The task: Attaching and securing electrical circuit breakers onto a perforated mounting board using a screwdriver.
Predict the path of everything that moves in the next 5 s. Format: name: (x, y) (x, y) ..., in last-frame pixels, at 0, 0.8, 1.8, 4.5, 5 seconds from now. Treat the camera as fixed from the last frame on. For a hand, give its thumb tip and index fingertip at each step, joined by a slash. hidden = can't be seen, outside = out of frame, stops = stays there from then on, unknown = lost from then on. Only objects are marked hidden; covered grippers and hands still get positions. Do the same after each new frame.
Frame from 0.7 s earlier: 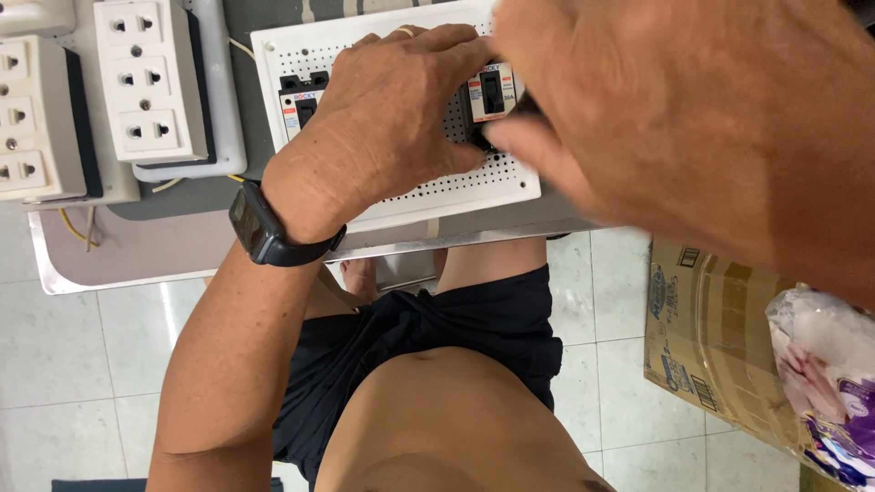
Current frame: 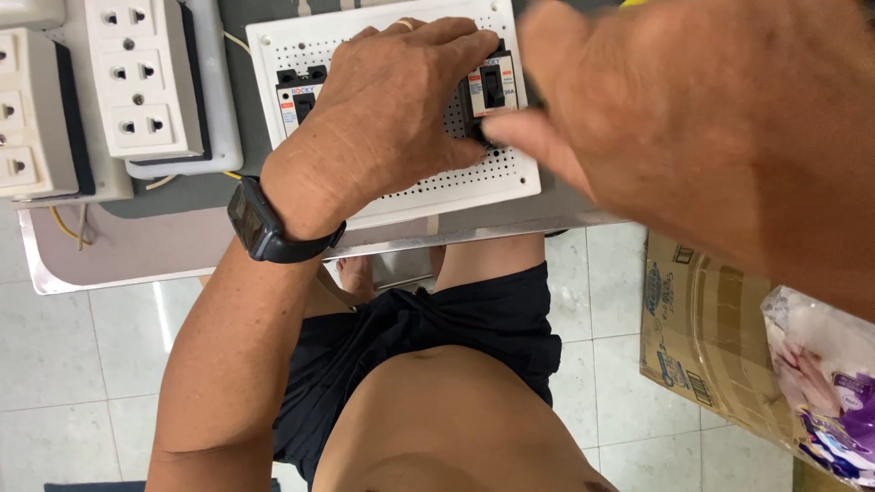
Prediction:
black precision screwdriver with blue cap: (526, 104) (524, 104) (521, 125) hidden (497, 32)
left hand: (473, 149)/(497, 56) (474, 154)/(490, 61) (481, 153)/(495, 73) (488, 156)/(456, 40) (495, 156)/(455, 67)
right hand: (500, 125)/(616, 113) (529, 126)/(559, 64) (517, 143)/(578, 62) (611, 18)/(617, 50) (537, 7)/outside

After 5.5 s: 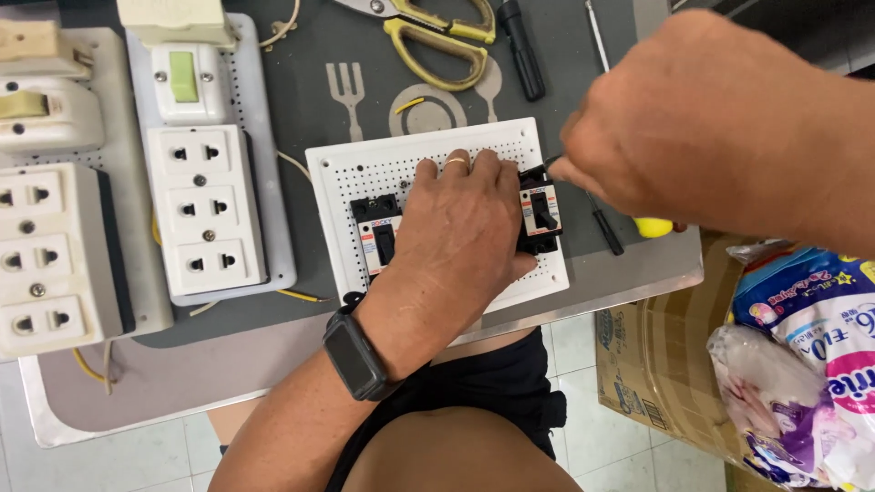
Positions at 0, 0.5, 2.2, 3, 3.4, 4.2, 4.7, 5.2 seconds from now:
black precision screwdriver with blue cap: (545, 168) hidden (727, 194) (666, 217) (672, 211) (671, 241) (526, 358) (502, 357)
left hand: (533, 264)/(498, 189) (536, 260)/(501, 191) (519, 273)/(468, 247) (359, 350)/(374, 324) (376, 362)/(378, 330) (386, 372)/(377, 342) stops
right hand: (564, 160)/(648, 167) (671, 128)/(611, 151) (719, 221)/(724, 188) (670, 246)/(682, 241) (687, 249)/(687, 228) (729, 254)/(716, 235) (528, 323)/(587, 315) (494, 325)/(541, 317)

